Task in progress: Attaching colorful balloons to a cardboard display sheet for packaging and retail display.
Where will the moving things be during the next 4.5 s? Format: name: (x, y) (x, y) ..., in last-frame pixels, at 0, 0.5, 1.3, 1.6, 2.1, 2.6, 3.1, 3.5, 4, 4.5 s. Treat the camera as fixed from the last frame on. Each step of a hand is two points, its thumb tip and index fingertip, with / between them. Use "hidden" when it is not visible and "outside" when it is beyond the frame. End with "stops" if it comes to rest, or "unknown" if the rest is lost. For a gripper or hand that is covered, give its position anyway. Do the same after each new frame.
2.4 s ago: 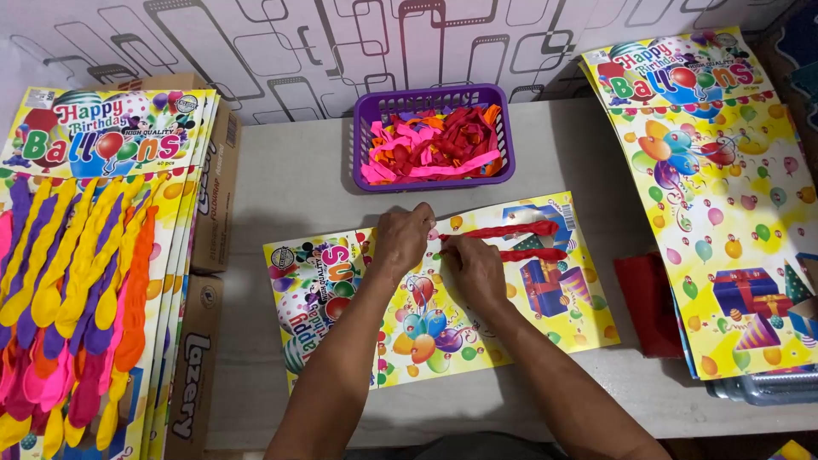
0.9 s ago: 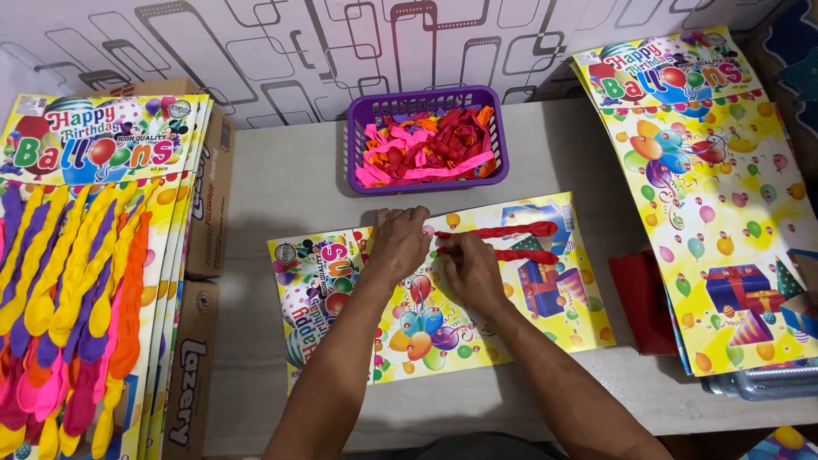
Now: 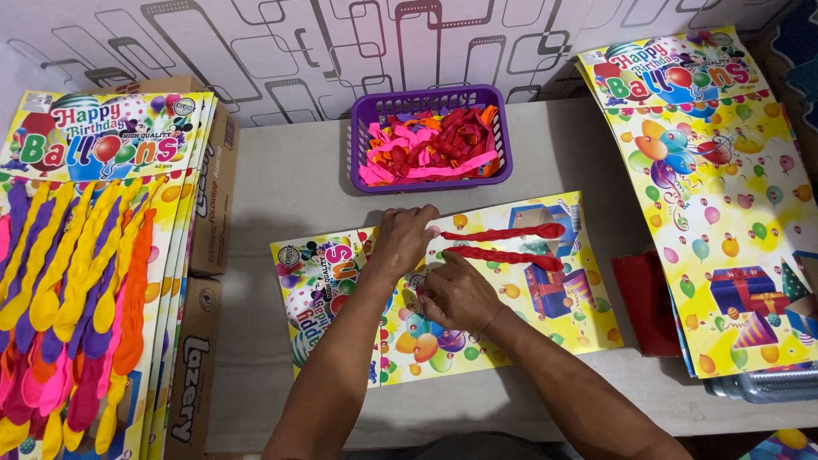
red twisted balloon: (504, 257) (492, 257) (492, 239) (510, 256) stops
red twisted balloon: hidden hidden hidden hidden hidden hidden (451, 203) (469, 242) (498, 262) (520, 250)
left hand: (431, 232)/(438, 218) (428, 231)/(432, 216) (441, 252)/(433, 229) (431, 222)/(416, 207) (443, 181)/(421, 160) (397, 157)/(410, 149) (430, 204)/(437, 193) (418, 246)/(425, 237) (450, 270)/(451, 256) (417, 232)/(414, 213)
right hand: (422, 298)/(426, 293) (504, 263)/(502, 247) (532, 234)/(533, 225) (505, 205)/(501, 191) (467, 204)/(458, 183) (479, 189)/(468, 168) (438, 224)/(432, 178) (504, 244)/(498, 238) (532, 255)/(525, 238) (452, 274)/(445, 261)

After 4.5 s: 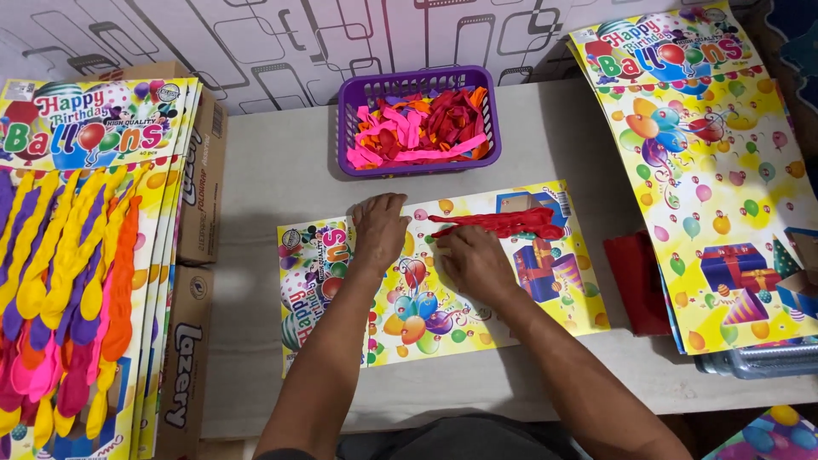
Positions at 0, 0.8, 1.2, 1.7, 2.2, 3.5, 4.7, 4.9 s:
red twisted balloon: (511, 233) (506, 233) (504, 235) (505, 236) (503, 237) (504, 236) (483, 248) (483, 248)
left hand: (408, 217)/(405, 198) (411, 212)/(411, 207) (410, 207)/(410, 212) (412, 205)/(414, 208) (414, 210)/(414, 215) (410, 207)/(411, 206) (425, 225)/(407, 201) (414, 198)/(394, 170)
right hand: (444, 258)/(436, 245) (439, 256)/(434, 254) (439, 261)/(433, 259) (441, 257)/(436, 253) (441, 252)/(436, 249) (441, 260)/(445, 246) (497, 190)/(494, 181) (472, 158)/(460, 150)

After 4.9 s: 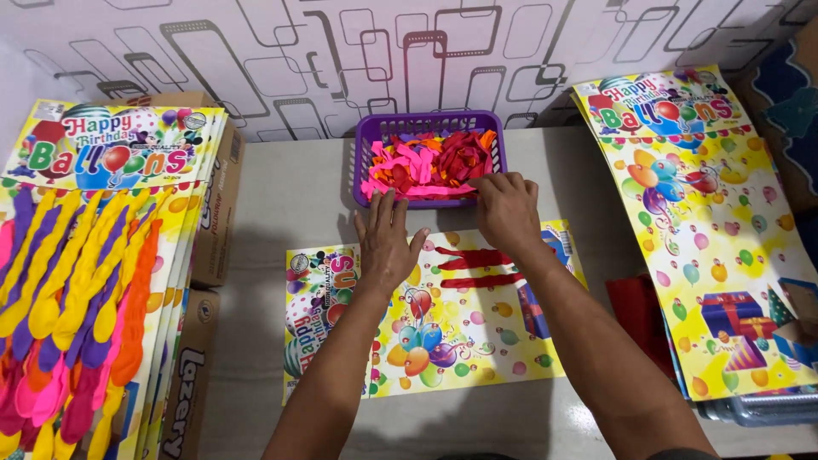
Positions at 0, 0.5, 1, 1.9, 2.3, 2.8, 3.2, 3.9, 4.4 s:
red twisted balloon: hidden (400, 178) (415, 175) (491, 230) (510, 258) (525, 311) stops
left hand: (425, 229)/(407, 202) (403, 221)/(381, 199) (396, 216)/(379, 194) (467, 256)/(468, 249) (411, 256)/(408, 237) (417, 249)/(415, 232) (417, 249)/(416, 237) (421, 246)/(425, 238) (425, 245)/(429, 241)
right hand: (482, 194)/(471, 186) (417, 198)/(405, 192) (438, 185)/(412, 164) (512, 208)/(519, 203) (513, 261)/(502, 254) (453, 306)/(447, 300) stops

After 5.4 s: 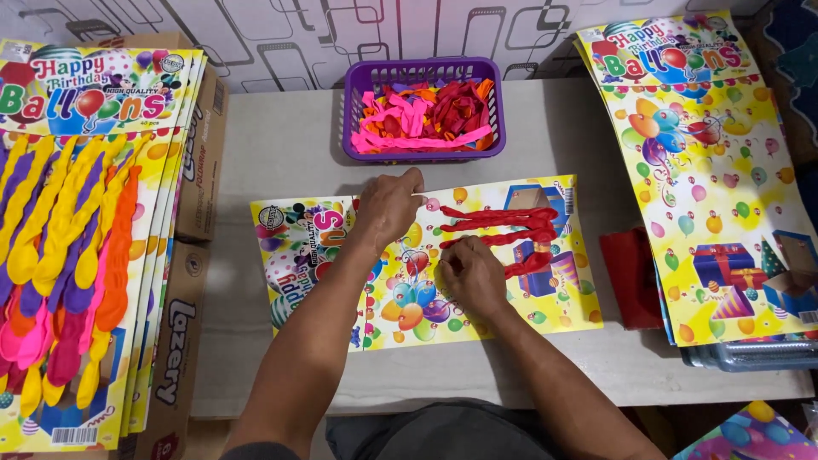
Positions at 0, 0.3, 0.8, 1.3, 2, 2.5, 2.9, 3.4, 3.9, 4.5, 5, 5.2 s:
red twisted balloon: (515, 270) (512, 268) (512, 269) (511, 268) (509, 261) (486, 255) (489, 251) stops
long pink balloon: (447, 142) (447, 142) (447, 142) (447, 142) (447, 142) (447, 142) (447, 142) (447, 142) (437, 125) (445, 127) (445, 128) (452, 120)
left hand: (417, 198)/(421, 194) (413, 199)/(416, 196) (412, 197)/(415, 195) (411, 196)/(412, 191) (432, 270)/(437, 255) (432, 270)/(436, 257) (433, 270)/(436, 255) (424, 183)/(413, 153) (425, 185)/(414, 151) (426, 186)/(416, 155) (442, 166)/(439, 140) (422, 164)/(420, 139)
right hand: (442, 262)/(444, 260) (440, 265)/(439, 263) (446, 267)/(442, 264) (446, 267)/(439, 256) (449, 259)/(440, 244) (512, 263)/(497, 250) (539, 235)/(537, 224) (482, 142)/(468, 137) (487, 124)/(475, 115) (484, 119)/(481, 111) (450, 132)/(455, 127) (461, 116)/(466, 121)

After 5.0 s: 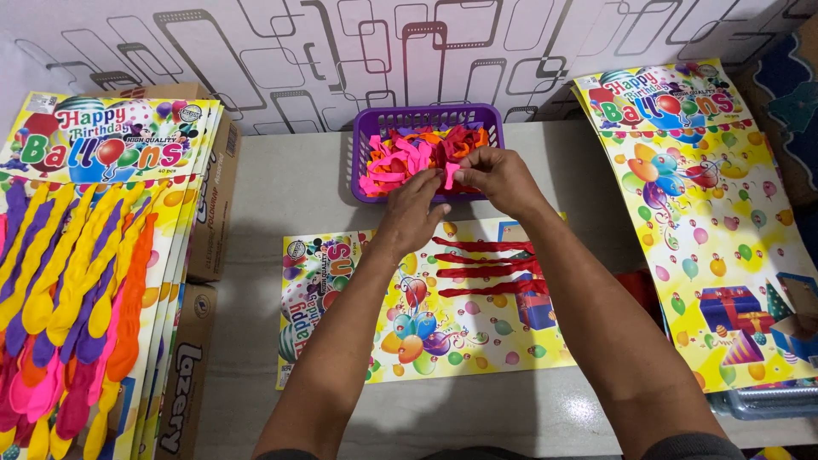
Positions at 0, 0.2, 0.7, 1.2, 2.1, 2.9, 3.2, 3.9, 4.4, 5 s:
red twisted balloon: hidden hidden (458, 156) (456, 150) (493, 270) (516, 297) (514, 297) stops
left hand: (447, 207)/(443, 181) (427, 204)/(425, 180) (436, 200)/(436, 182) (432, 195)/(434, 168) (423, 287)/(430, 284) (432, 307)/(429, 294) (393, 271)/(390, 253) (400, 229)/(393, 224) (401, 222)/(399, 226) (407, 221)/(406, 224)
right hand: (454, 176)/(459, 171) (465, 161)/(470, 165) (477, 159)/(470, 156) (482, 143)/(477, 135) (544, 257)/(540, 249) (449, 315)/(447, 308) (449, 312)/(445, 306) (443, 314)/(441, 308) stops

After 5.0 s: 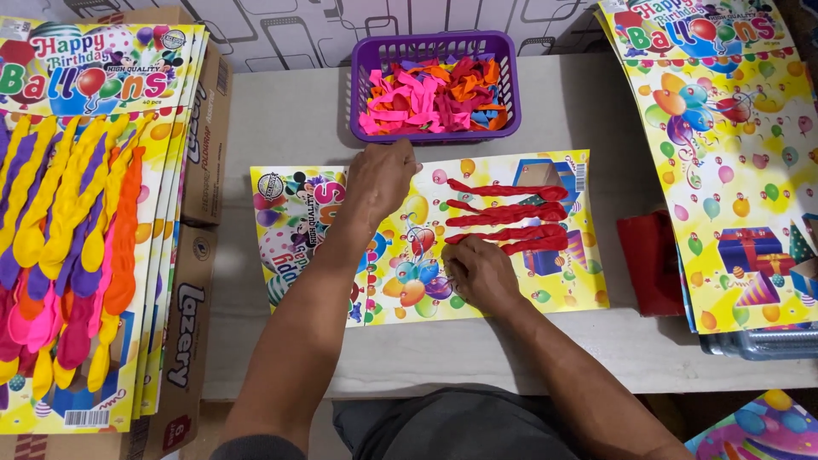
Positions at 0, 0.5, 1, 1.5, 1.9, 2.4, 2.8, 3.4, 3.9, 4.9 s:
red twisted balloon: (519, 247) (518, 246) (515, 247) (514, 246) (515, 246) (516, 247) (517, 247) (524, 245) (500, 256) (494, 247)
left hand: (412, 161)/(411, 165) (410, 161)/(411, 166) (406, 164)/(406, 164) (404, 163)/(405, 163) (406, 161)/(406, 161) (410, 161)/(408, 158) (411, 179)/(412, 161) (445, 256)/(430, 220) (446, 257)/(430, 220) (426, 173)/(417, 140)
right hand: (448, 263)/(446, 259) (445, 259)/(444, 247) (446, 262)/(445, 257) (441, 268)/(443, 263) (448, 264)/(445, 256) (450, 263)/(452, 258) (452, 263)/(454, 257) (458, 261)/(459, 258) (539, 258)/(531, 250) (474, 123)/(459, 110)

